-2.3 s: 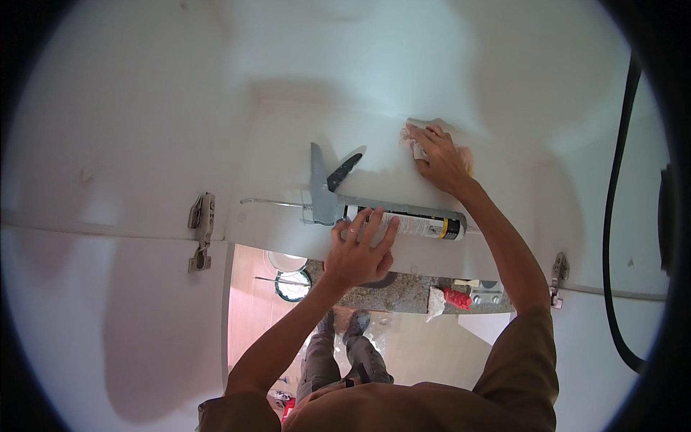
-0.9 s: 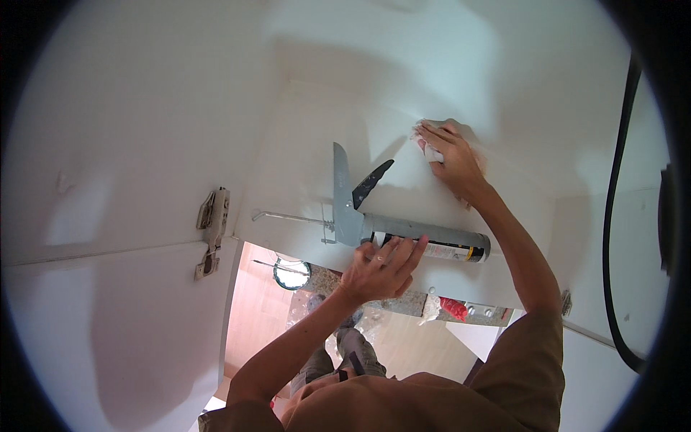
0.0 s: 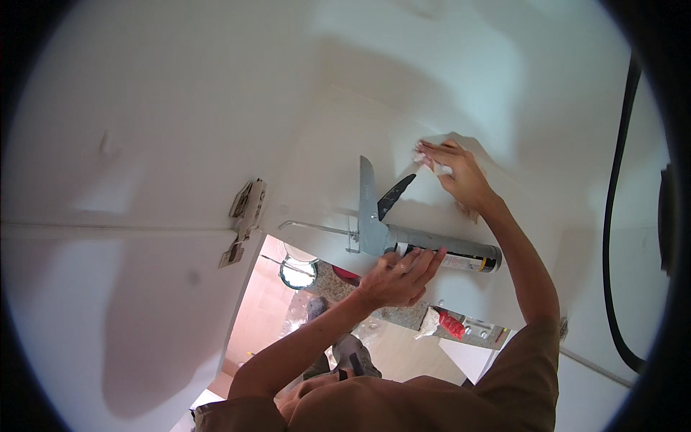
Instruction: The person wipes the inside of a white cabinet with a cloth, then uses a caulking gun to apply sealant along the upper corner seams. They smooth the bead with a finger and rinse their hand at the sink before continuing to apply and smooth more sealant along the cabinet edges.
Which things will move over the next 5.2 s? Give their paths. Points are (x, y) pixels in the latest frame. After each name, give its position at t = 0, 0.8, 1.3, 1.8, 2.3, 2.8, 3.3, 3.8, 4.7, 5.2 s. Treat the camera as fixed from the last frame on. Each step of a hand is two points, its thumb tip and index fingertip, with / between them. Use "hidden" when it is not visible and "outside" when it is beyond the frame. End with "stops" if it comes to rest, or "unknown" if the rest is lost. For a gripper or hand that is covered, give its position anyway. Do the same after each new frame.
crumpled cream cloth: (445, 173) (426, 152) (441, 378) (412, 387) (464, 363) (398, 347) (403, 344) (416, 324) (415, 301) (416, 310)
grey caulking gun with sealant tube: (410, 244) (418, 239) (409, 229) (417, 237) (408, 241) (428, 247) stops
left hand: (421, 281)/(441, 252) (421, 282)/(445, 247) (409, 268)/(438, 240) (407, 272)/(433, 257) (364, 233)/(368, 208) (364, 276)/(368, 273) (394, 216)/(396, 213) (387, 232)/(384, 227) (321, 324)/(323, 317) (413, 264)/(434, 236)
right hand: (433, 165)/(418, 148) (399, 107)/(394, 102) (474, 359)/(460, 347) (442, 366)/(431, 353) (493, 346)/(483, 322) (410, 328)/(405, 324) (418, 332)/(412, 327) (430, 312)/(421, 307) (412, 299)/(416, 295) (386, 349)/(389, 345)

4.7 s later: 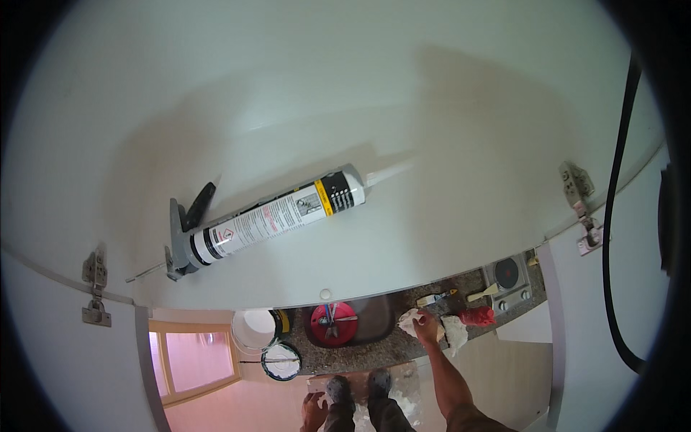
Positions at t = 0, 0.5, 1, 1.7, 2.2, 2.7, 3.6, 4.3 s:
left hand: (326, 402)/(323, 394) (270, 270)/(252, 217) (277, 238)/(262, 190) (280, 241)/(271, 191) (276, 253)/(265, 201) (277, 256)/(266, 211) (282, 261)/(271, 213) (282, 260)/(275, 213)
right hand: (413, 323)/(416, 315) (418, 389)/(420, 382) (415, 394)/(414, 386) (438, 147)/(461, 130) (432, 131)/(460, 122) (442, 125)/(473, 119) (429, 133)/(449, 123) (419, 135)/(445, 124)

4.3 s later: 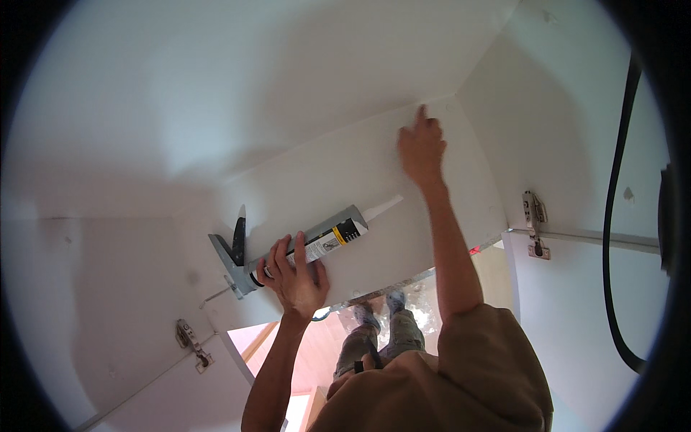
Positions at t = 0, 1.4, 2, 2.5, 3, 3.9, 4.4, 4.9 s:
grey caulking gun with sealant tube: (289, 255) (294, 260) (292, 252) (292, 253) (298, 251) (305, 251) (308, 252) (302, 247)
left hand: (316, 264)/(301, 236) (322, 272)/(314, 244) (329, 265)/(318, 241) (320, 258)/(314, 233) (318, 253)/(316, 236) (314, 257)/(315, 239) (315, 256)/(316, 239) (305, 256)/(305, 238)
right hand: (403, 129)/(428, 109) (329, 149)/(372, 122) (272, 264)/(249, 242) (378, 337)/(367, 326) (342, 224)/(342, 214) (377, 233)/(377, 233) (377, 225)/(381, 221) (368, 228)/(372, 222)

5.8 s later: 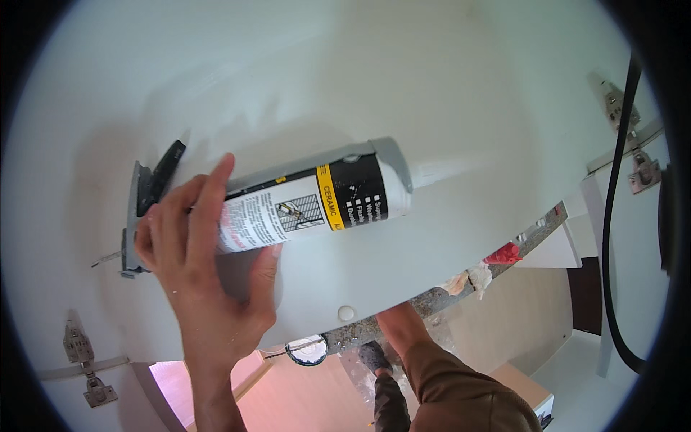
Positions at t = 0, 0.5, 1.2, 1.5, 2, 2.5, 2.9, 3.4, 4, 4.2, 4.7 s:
grey caulking gun with sealant tube: (246, 216) (210, 225) (224, 228) (225, 224) (232, 224) (228, 227) stops
left hand: (258, 252)/(221, 167) (266, 249)/(234, 177) (268, 256)/(236, 189) (271, 251)/(236, 186) (271, 256)/(240, 189) (277, 255)/(241, 188) (277, 259)/(243, 193) (283, 259)/(250, 193) (282, 259)/(254, 190) (285, 257)/(256, 186) (287, 250)/(260, 180)
right hand: (349, 249)/(353, 244) (512, 259)/(522, 242) (426, 34)/(455, 20) (428, 39)/(455, 27) (424, 36)/(452, 33) (422, 39)/(451, 36) (422, 40)/(456, 37) (415, 37)/(454, 42) (378, 45)/(428, 44) (344, 53)/(402, 44) (234, 102)/(305, 70)

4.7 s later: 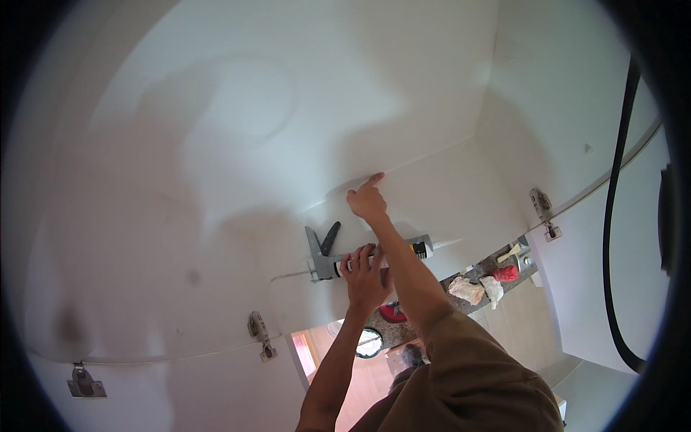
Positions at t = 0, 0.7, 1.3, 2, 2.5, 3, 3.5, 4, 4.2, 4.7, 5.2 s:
grey caulking gun with sealant tube: (363, 260) (359, 254) (359, 278) (361, 282) (371, 277) (360, 274) (376, 271) (365, 279) (365, 278) (396, 225) (434, 232)
left hand: (388, 270)/(380, 243) (391, 266)/(375, 241) (385, 287)/(372, 259) (391, 287)/(379, 264) (393, 284)/(379, 258) (389, 284)/(374, 258) (392, 282)/(382, 256) (385, 286)/(377, 260) (387, 285)/(376, 257) (384, 281)/(372, 263) (390, 284)/(379, 269)
right hand: (351, 193)/(387, 174) (379, 261)/(348, 252) (389, 195)/(407, 170) (327, 208)/(360, 184) (255, 271)/(251, 265) (418, 275)/(389, 268) (375, 177)/(352, 175) (347, 178)/(328, 178) (405, 216)/(383, 210) (424, 291)/(415, 285) (404, 273)/(400, 270)

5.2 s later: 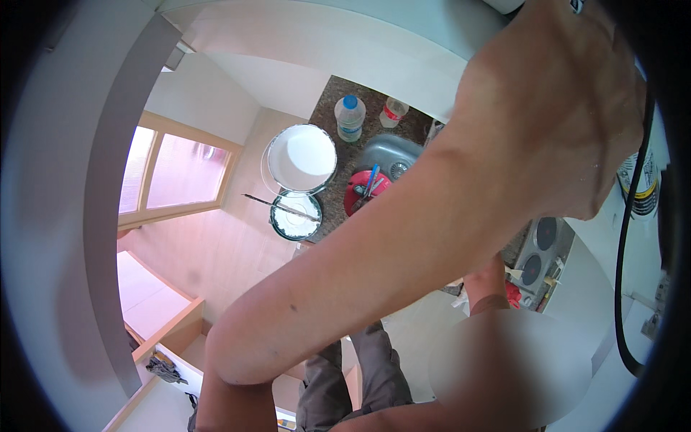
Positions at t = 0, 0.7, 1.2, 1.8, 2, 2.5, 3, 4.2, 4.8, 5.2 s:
grey caulking gun with sealant tube: (632, 167) (633, 162) (634, 161) (622, 121) outside stops
left hand: (560, 148)/(599, 93) (565, 140)/(597, 91) (551, 137)/(583, 89) (506, 135)/(540, 83) (414, 208)/(419, 167) (467, 210)/(449, 189) (443, 189)/(448, 201) (440, 190)/(441, 190) (440, 185)/(442, 190) (441, 195)/(444, 198)
right hand: (427, 171)/(424, 163) (446, 192)/(446, 189) (458, 198)/(455, 196) (462, 182)/(459, 178) (464, 178)/(459, 173) (477, 170)/(465, 164) (462, 167)/(458, 160) (461, 156)/(458, 154) (457, 157)/(454, 154) (454, 165)/(455, 162)

